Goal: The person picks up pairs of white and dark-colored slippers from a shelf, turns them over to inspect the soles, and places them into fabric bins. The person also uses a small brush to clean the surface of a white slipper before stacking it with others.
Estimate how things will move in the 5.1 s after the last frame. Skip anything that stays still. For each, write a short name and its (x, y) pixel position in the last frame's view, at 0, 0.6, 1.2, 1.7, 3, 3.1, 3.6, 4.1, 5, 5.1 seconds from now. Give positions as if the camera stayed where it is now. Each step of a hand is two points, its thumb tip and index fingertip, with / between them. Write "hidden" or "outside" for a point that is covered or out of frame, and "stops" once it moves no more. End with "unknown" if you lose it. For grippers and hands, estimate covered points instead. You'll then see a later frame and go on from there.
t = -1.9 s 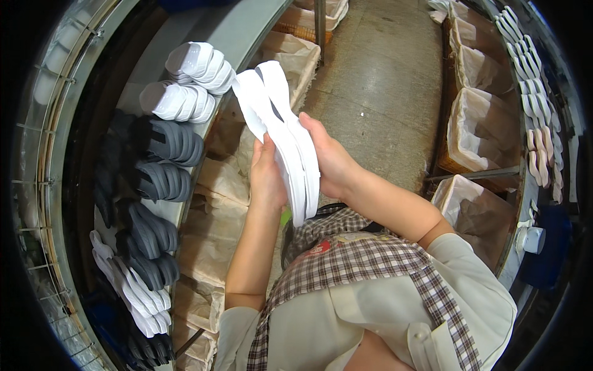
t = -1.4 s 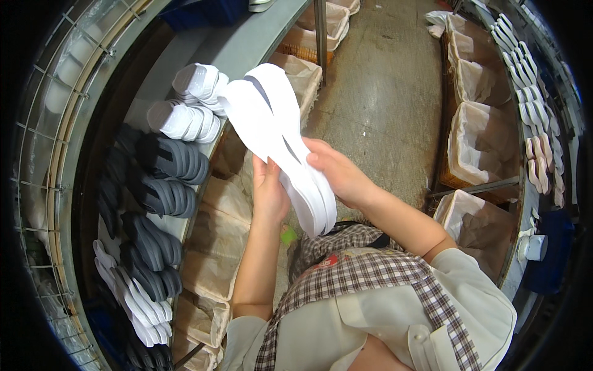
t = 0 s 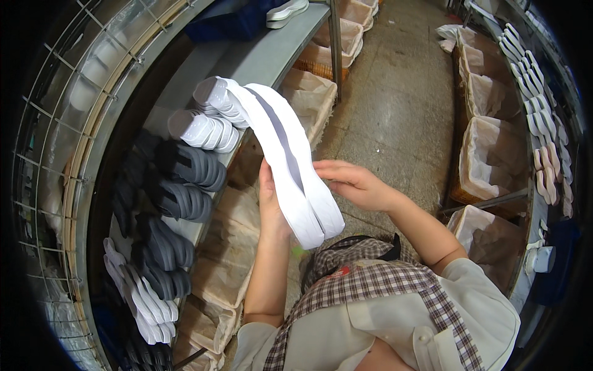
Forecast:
white shoe sole: (276, 167) (272, 174) (249, 176) (229, 178) (193, 119) stops
white shoe sole: (301, 158) (292, 162) (257, 179) (260, 140) (214, 87) stops
dark gray shoe sole: hidden hidden hidden hidden hidden hidden (129, 168) (144, 182) (244, 255) (259, 253)
dark gray shoe sole: hidden hidden hidden hidden hidden hidden hidden hidden (272, 251) (292, 247)
left hand: (286, 171)/(279, 152) (289, 175)/(285, 160) (265, 185)/(284, 168) (244, 176)/(255, 162) (153, 143)/(155, 141) (141, 162)/(140, 160) (134, 177)/(137, 178) (155, 159)/(146, 149) (257, 316)/(245, 280) (283, 312)/(264, 267)
right hand: (335, 188)/(310, 174) (334, 225)/(314, 180) (336, 215)/(293, 174) (316, 198)/(307, 152) (227, 70)/(228, 69) (237, 88)/(237, 88) (289, 215)/(289, 215) (289, 226)/(288, 222) (292, 292)/(276, 245) (314, 309)/(300, 251)

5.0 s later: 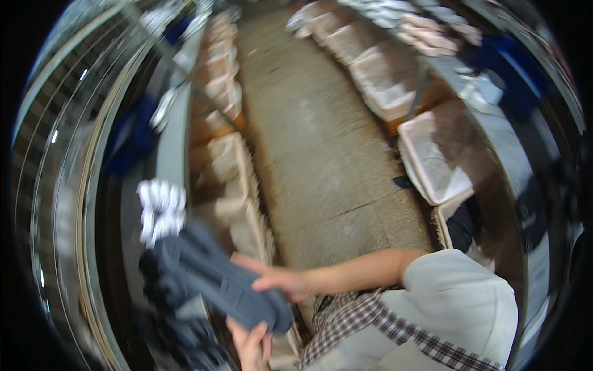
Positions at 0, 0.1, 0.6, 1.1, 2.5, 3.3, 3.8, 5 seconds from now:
dark gray shoe sole: (215, 283) (221, 277) (215, 319) (215, 329) (233, 327) (236, 328) (222, 329) (157, 295)
dark gray shoe sole: (232, 269) (242, 256) (232, 290) (231, 299) (243, 288) (251, 297) (248, 297) (145, 266)
left hand: (263, 328)/(239, 308) (282, 313)/(246, 290) (226, 304)/(225, 289) (226, 312)/(220, 298) (244, 316)/(232, 304) (242, 311)/(243, 295) (238, 316)/(226, 307) (162, 294)/(162, 293)
right hand: (255, 284)/(234, 264) (280, 287)/(248, 255) (267, 319)/(239, 287) (262, 322)/(238, 295) (274, 326)/(248, 285) (276, 295)/(257, 295) (287, 313)/(262, 287) (149, 253)/(149, 248)

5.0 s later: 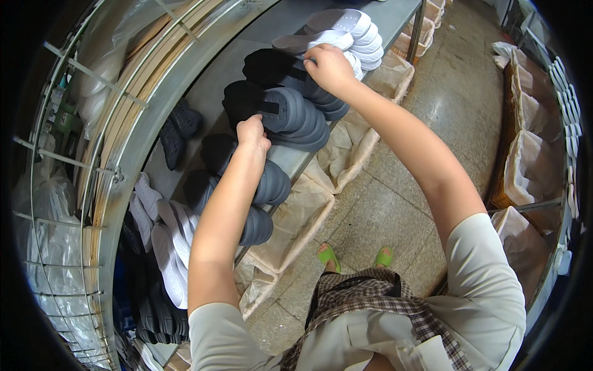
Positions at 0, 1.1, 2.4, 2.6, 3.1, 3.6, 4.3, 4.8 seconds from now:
dark gray shoe sole: (171, 144) (160, 134) (397, 226) (402, 224) (408, 226) (403, 227) (389, 220) (368, 227)
dark gray shoe sole: (187, 119) (187, 119) (398, 207) (402, 209) (416, 214) (422, 209) (415, 213) (397, 222)
left hand: (257, 111)/(257, 111) (159, 156)/(162, 152) (377, 239)/(370, 208) (383, 214)/(380, 196) (388, 220)/(387, 200) (384, 222)/(377, 198) (394, 219)/(393, 202) (373, 224)/(372, 208)
right hand: (308, 63)/(309, 59) (380, 246)/(378, 246) (429, 252)/(417, 195) (431, 257)/(424, 200) (434, 261)/(427, 204) (428, 261)/(416, 207) (424, 229)/(418, 216) (413, 235)/(403, 221)

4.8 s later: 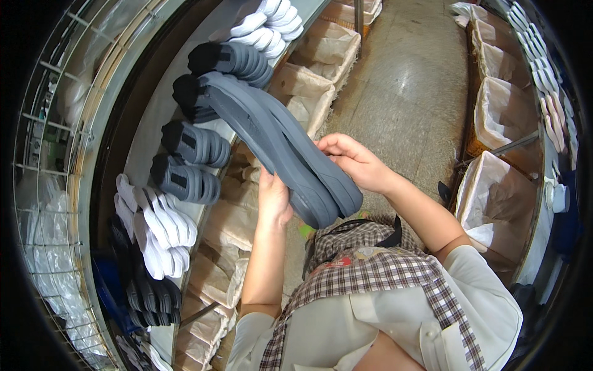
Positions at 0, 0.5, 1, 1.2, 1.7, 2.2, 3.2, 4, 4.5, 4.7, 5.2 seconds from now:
dark gray shoe sole: (271, 153) (212, 171) (167, 175) stops
dark gray shoe sole: (301, 147) (255, 153) (177, 124) (180, 137) (176, 139) stops
pair of white shoe soles: hidden hidden hidden hidden hidden hidden hidden (286, 309) (268, 311) (260, 316) (253, 323)
left hand: (286, 156)/(289, 146) (220, 177)/(215, 166) (167, 180)/(165, 179) (169, 182)/(165, 184) (117, 225)/(114, 227) (122, 227)/(127, 229) (100, 188)/(102, 181) (286, 347)/(271, 309) (250, 308)/(255, 289) (246, 315)/(254, 296) (243, 318)/(247, 305)
right hand: (330, 161)/(314, 148) (276, 194)/(262, 150) (181, 111)/(186, 102) (178, 122)/(186, 116) (207, 175)/(201, 172) (254, 215)/(252, 211) (259, 246)/(257, 242) (325, 325)/(302, 293) (284, 335)/(281, 304) (276, 337)/(272, 309) (265, 332)/(256, 310)

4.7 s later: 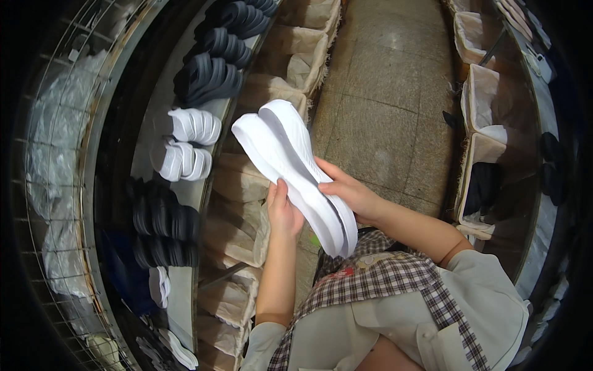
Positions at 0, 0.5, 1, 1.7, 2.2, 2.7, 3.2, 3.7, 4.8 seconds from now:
pair of white shoe soles: (296, 176) (288, 188) (283, 187) (273, 188) (305, 177) (320, 177) (314, 180) (337, 200) (413, 183)
left hand: (279, 180)/(286, 162) (275, 187)/(279, 170) (275, 192)/(273, 171) (271, 203)/(263, 178) (293, 208)/(258, 177) (289, 213)/(261, 171) (274, 205)/(257, 169) (330, 177)/(347, 167) (421, 166)/(426, 184)
right hand: (321, 184)/(309, 161) (305, 175)/(291, 164) (303, 189)/(290, 168) (304, 234)/(298, 182) (315, 205)/(311, 171) (331, 158)/(304, 165) (323, 164)/(301, 165) (338, 224)/(355, 190) (426, 217)/(438, 180)

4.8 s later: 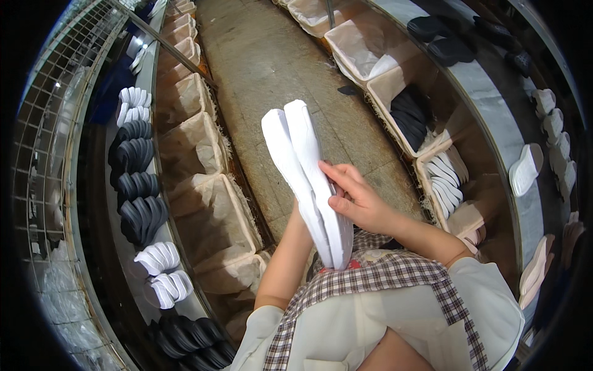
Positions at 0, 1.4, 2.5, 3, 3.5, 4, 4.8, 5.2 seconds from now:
pair of white shoe soles: (310, 184) (275, 42) (279, 17) (293, 16) (284, 12) (283, 9) stops
left hand: (313, 163)/(330, 171) (268, 35)/(274, 36) (299, 4)/(303, 11) (291, 5)/(298, 10) (287, 1)/(291, 2) outside outside/(286, 3) outside/(287, 1)
right hand: (330, 202)/(322, 165) outside outside outside outside outside outside outside

